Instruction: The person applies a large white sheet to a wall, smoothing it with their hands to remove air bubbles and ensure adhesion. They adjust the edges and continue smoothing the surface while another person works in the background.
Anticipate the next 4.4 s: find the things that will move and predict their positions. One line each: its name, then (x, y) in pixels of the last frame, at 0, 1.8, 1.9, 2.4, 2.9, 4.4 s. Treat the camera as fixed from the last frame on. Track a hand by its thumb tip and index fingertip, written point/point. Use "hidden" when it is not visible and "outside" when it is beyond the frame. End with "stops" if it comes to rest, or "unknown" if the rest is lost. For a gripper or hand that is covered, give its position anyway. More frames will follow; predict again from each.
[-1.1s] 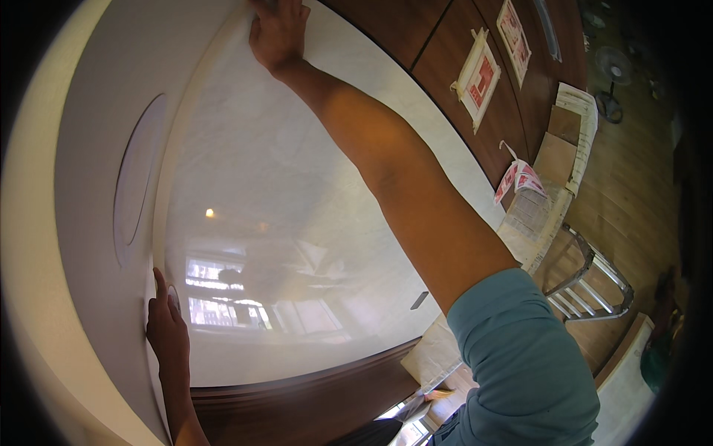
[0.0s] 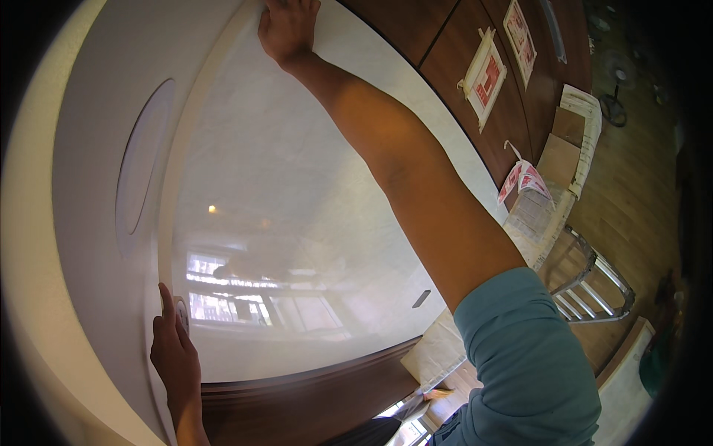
roll of masking tape: (182, 314) (178, 281) stops
left hand: (174, 317)/(162, 284) (175, 279)/(162, 254) stops
right hand: (265, 8)/outside (229, 87)/(211, 75) (230, 87)/(211, 74) (230, 84)/(211, 66) (229, 85)/(210, 66) (229, 70)/(229, 37)

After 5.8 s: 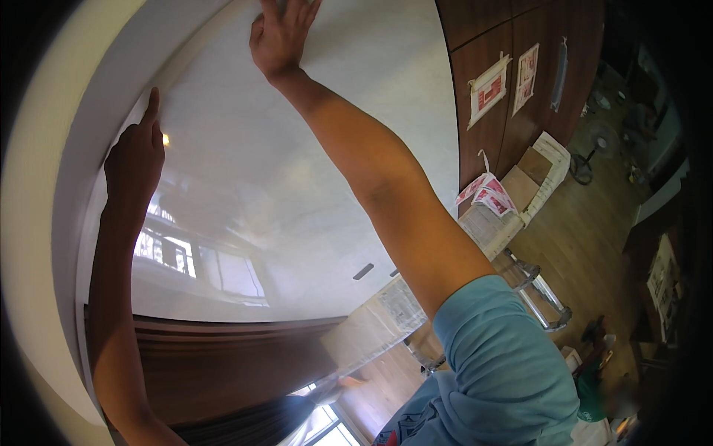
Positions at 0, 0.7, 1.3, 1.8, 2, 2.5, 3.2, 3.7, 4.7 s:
roll of masking tape: (134, 123) (133, 120) (134, 118) (134, 118) (134, 117) (132, 120) (131, 127) (134, 125) (146, 108)
left hand: (154, 127)/(152, 92) (153, 122)/(150, 90) (152, 121)/(149, 89) (151, 122)/(149, 89) (151, 122)/(149, 90) (150, 122)/(149, 90) (148, 129)/(147, 96) (154, 131)/(150, 95) (158, 115)/(160, 75)
right hand: (274, 15)/outside (260, 17)/outside (260, 18)/outside (259, 19)/outside (259, 18)/outside (255, 17)/outside outside outside (247, 25)/outside

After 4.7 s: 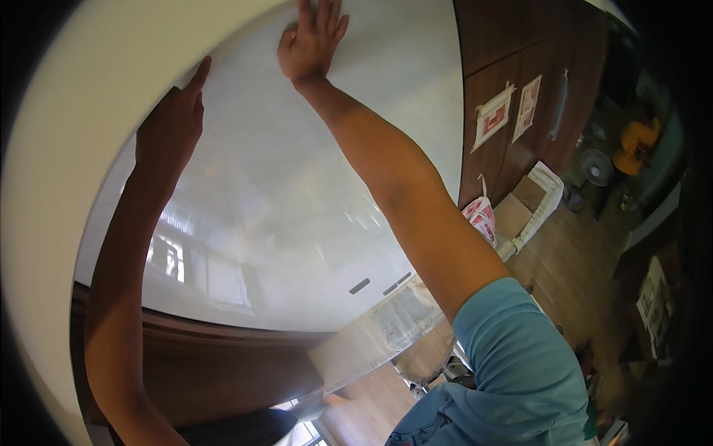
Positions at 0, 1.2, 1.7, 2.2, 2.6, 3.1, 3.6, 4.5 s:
roll of masking tape: (184, 84) (111, 193) (111, 189) (110, 186) (110, 183) (110, 179) stops
left hand: (194, 94)/(206, 54) (126, 208)/(131, 169) (117, 199)/(118, 165) (110, 182)/(123, 149) (109, 200)/(121, 155) (114, 192)/(122, 152) (121, 183)/(128, 147) (121, 183)/(125, 147)

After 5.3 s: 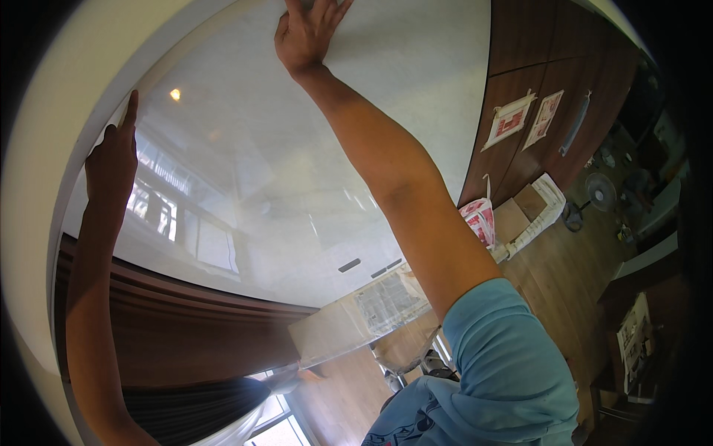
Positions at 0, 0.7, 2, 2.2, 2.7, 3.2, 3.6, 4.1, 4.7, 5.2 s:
roll of masking tape: (117, 119) (121, 120) (128, 107) (128, 106) (128, 103) (130, 101) (130, 101) (131, 99) hidden hidden
left hand: (126, 128)/(136, 90) (130, 132)/(139, 91) (139, 116)/(149, 80) (138, 115)/(149, 79) (139, 111)/(148, 75) (141, 112)/(149, 74) (140, 111)/(149, 74) (142, 106)/(150, 70) (150, 100)/(154, 67) (141, 131)/(143, 97)
right hand: (290, 11)/outside (288, 13)/outside (256, 31)/outside (255, 31)/outside (255, 30)/outside (256, 30)/outside (259, 29)/outside (255, 28)/outside (242, 34)/(246, 7) (223, 34)/(245, 8)

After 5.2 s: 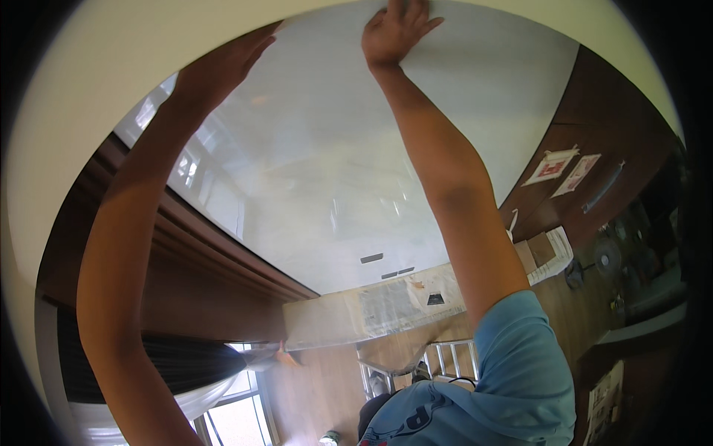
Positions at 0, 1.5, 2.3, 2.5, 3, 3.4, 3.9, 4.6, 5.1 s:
roll of masking tape: hidden (155, 99) (145, 100) (146, 95) (154, 77) (160, 70) (162, 72) (163, 67) (164, 64)
left hand: (270, 40)/(301, 6) (160, 138)/(184, 99) (151, 125)/(170, 87) (154, 116)/(174, 81) (155, 91)/(183, 53) (158, 88)/(183, 49) (174, 82)/(190, 48) (178, 77)/(192, 46) (176, 75)/(190, 45)
right hand: outside (379, 8)/outside (377, 14)/outside (375, 13)/outside (383, 9)/outside (375, 10)/outside (317, 16)/outside (275, 34)/(270, 4) (275, 36)/(269, 4)

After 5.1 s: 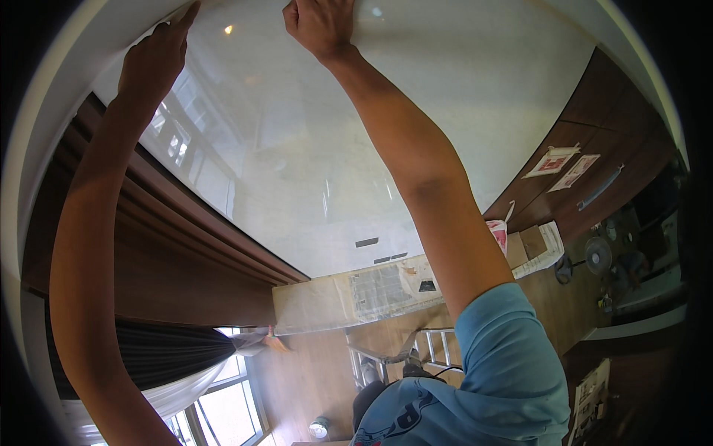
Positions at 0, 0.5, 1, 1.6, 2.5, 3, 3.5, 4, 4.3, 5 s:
right hand: outside outside outside outside outside (292, 1)/outside (283, 6)/outside (284, 9)/outside (284, 5)/outside (283, 2)/outside

